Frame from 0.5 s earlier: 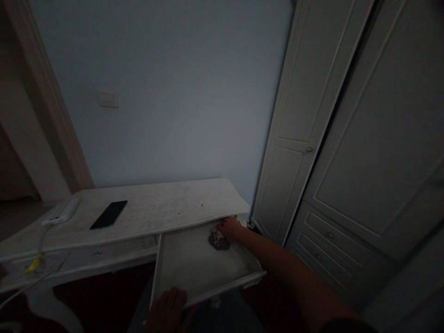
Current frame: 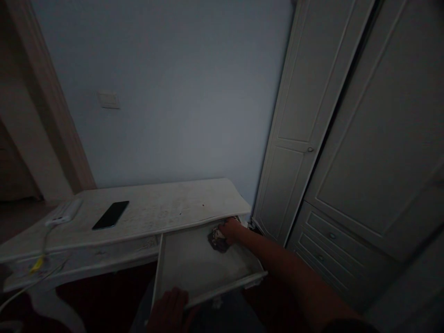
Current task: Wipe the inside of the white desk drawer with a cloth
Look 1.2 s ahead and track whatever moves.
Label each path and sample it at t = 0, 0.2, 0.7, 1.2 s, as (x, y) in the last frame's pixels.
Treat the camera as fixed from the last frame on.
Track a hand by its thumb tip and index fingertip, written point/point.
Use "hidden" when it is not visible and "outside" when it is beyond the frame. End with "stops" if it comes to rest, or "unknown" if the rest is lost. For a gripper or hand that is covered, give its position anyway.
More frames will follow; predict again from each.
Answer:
patterned gray cloth: (218, 239) (218, 239) (220, 241) (224, 251)
right hand: (227, 242)/(222, 231) (227, 244)/(222, 232) (226, 247)/(222, 232) (232, 257)/(226, 244)

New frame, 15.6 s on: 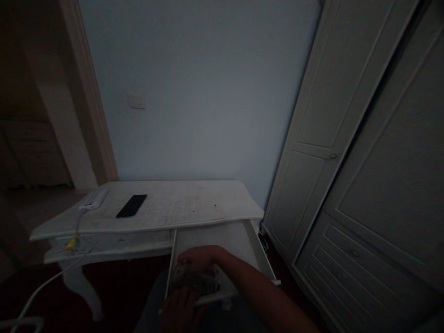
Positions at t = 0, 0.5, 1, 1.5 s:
patterned gray cloth: (196, 277) (197, 281) (197, 280) (210, 274)
right hand: (186, 281)/(177, 272) (181, 272)/(183, 260) (185, 274)/(188, 279) (203, 282)/(205, 276)

